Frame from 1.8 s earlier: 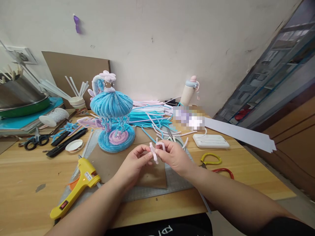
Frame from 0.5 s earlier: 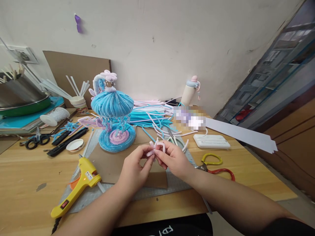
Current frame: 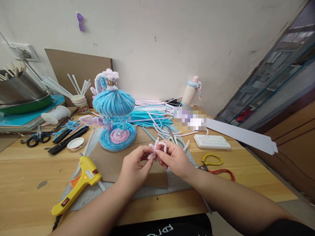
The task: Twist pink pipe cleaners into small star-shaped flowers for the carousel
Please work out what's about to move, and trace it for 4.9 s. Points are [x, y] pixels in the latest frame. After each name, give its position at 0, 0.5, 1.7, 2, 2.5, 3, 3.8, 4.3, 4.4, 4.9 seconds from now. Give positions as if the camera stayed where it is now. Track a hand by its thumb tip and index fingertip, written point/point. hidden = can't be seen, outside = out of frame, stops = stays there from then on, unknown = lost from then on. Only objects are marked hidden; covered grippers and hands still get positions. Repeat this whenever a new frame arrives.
left hand: [156, 157]/[156, 155] [155, 160]/[159, 158] [155, 151]/[154, 150] [155, 152]/[153, 152] [153, 149]/[151, 150] [154, 149]/[154, 150] [152, 151]/[154, 151] [155, 152]/[151, 155] [155, 153]/[151, 153] [156, 154]/[158, 156]
right hand: [155, 150]/[158, 153] [153, 150]/[162, 153] [157, 151]/[159, 153] [155, 153]/[159, 154] [155, 152]/[157, 149] [154, 149]/[156, 152] [153, 151]/[156, 154] [153, 152]/[155, 151] [154, 153]/[156, 151] [162, 158]/[154, 162]

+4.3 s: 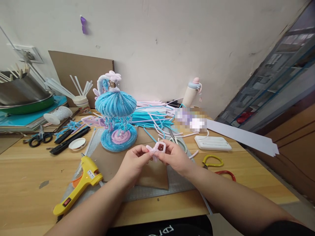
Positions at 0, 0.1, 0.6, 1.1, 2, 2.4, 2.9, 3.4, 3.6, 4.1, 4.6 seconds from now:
pink pipe cleaner star flower: [155, 151] [156, 150] [156, 158] [149, 147] [151, 150] stops
left hand: [156, 152]/[153, 155] [156, 153]/[153, 153] [157, 155]/[159, 157] [150, 147]/[151, 147] [153, 152]/[152, 152] [153, 152]/[152, 152] [153, 151]/[153, 151] [149, 148]/[153, 148] [149, 148]/[154, 145] [154, 151]/[155, 150] [155, 150]/[152, 149]
right hand: [154, 152]/[157, 152] [155, 153]/[157, 152] [163, 158]/[155, 162] [172, 139]/[165, 145] [158, 154]/[154, 155] [158, 153]/[152, 153] [159, 154]/[151, 154] [160, 153]/[153, 154] [158, 157]/[153, 156] [158, 151]/[161, 157] [158, 149]/[159, 157]

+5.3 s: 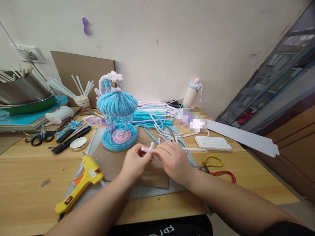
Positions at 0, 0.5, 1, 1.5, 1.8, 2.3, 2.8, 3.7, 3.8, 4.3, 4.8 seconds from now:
pink pipe cleaner star flower: [151, 151] [153, 155] [156, 158] [157, 159] [158, 157] [155, 152] [157, 158] [159, 165] [159, 165] [158, 168] [155, 147]
left hand: [154, 152]/[150, 154] [156, 154]/[152, 157] [159, 159]/[153, 159] [159, 160]/[155, 160] [160, 159]/[155, 159] [153, 156]/[154, 156] [154, 162]/[158, 159] [152, 172]/[161, 172] [153, 172]/[158, 174] [152, 169]/[154, 172] [153, 148]/[151, 147]
right hand: [158, 154]/[154, 155] [156, 155]/[156, 156] [158, 156]/[159, 156] [158, 158]/[161, 157] [159, 155]/[159, 156] [162, 154]/[157, 154] [163, 160]/[159, 158] [166, 168]/[161, 163] [166, 167]/[161, 162] [165, 168]/[160, 165] [157, 147]/[155, 149]

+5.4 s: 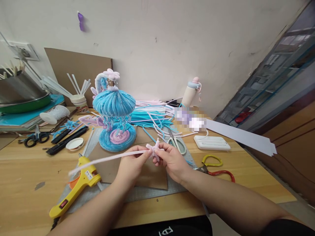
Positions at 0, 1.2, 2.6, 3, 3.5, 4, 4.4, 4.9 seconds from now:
pink pipe cleaner star flower: [155, 150] [155, 157] [156, 156] [156, 151] [156, 151] [157, 151] [155, 153] [155, 156]
left hand: [152, 150]/[150, 152] [153, 155]/[154, 156] [154, 153]/[151, 155] [151, 155]/[151, 157] [152, 158]/[151, 161] [153, 157]/[156, 157] [153, 154]/[152, 155] [155, 155]/[155, 155]
right hand: [154, 149]/[154, 150] [153, 158]/[154, 162] [157, 159]/[153, 156] [159, 151]/[154, 147] [158, 149]/[157, 148] [155, 151]/[159, 154] [153, 154]/[156, 157] [156, 155]/[155, 155]

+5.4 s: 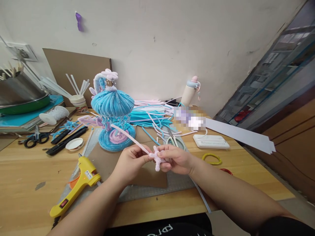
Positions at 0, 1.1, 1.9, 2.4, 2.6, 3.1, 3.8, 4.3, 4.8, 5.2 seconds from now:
pink pipe cleaner star flower: [157, 157] [156, 151] [156, 148] [155, 150] [155, 150] [155, 152] [151, 145] [151, 149] [152, 158] [152, 156]
left hand: [156, 157]/[153, 154] [152, 153]/[154, 151] [151, 153]/[154, 154] [149, 153]/[155, 153] [149, 153]/[154, 154] [150, 154]/[152, 157] [152, 152]/[149, 156] [152, 152]/[154, 149] [155, 158]/[156, 161] [156, 157]/[153, 158]
right hand: [158, 155]/[156, 159] [154, 150]/[154, 152] [154, 150]/[155, 149] [157, 147]/[155, 148] [157, 148]/[154, 147] [157, 152]/[156, 148] [166, 140]/[159, 138] [154, 154]/[156, 157] [157, 154]/[156, 154] [158, 155]/[159, 162]

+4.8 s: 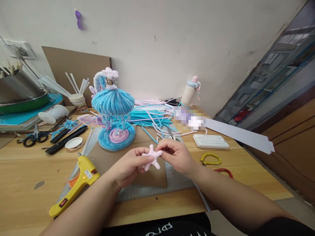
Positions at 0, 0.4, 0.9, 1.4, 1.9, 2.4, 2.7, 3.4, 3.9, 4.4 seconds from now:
pink pipe cleaner star flower: [153, 157] [152, 155] [148, 150] [147, 149] [148, 152] [151, 154] [149, 153] [150, 154] [150, 153] [147, 150]
left hand: [155, 157]/[157, 161] [156, 157]/[153, 157] [154, 152]/[151, 150] [151, 149]/[148, 148] [148, 148]/[152, 146] [153, 151]/[150, 150] [151, 149]/[150, 150] [154, 152]/[153, 154] [154, 154]/[151, 152] [150, 148]/[147, 148]
right hand: [157, 153]/[156, 154] [158, 154]/[159, 161] [159, 152]/[155, 155] [158, 151]/[158, 155] [157, 154]/[155, 156] [154, 159]/[158, 158] [154, 152]/[155, 157] [152, 155]/[156, 156] [152, 155]/[156, 159] [152, 150]/[155, 151]

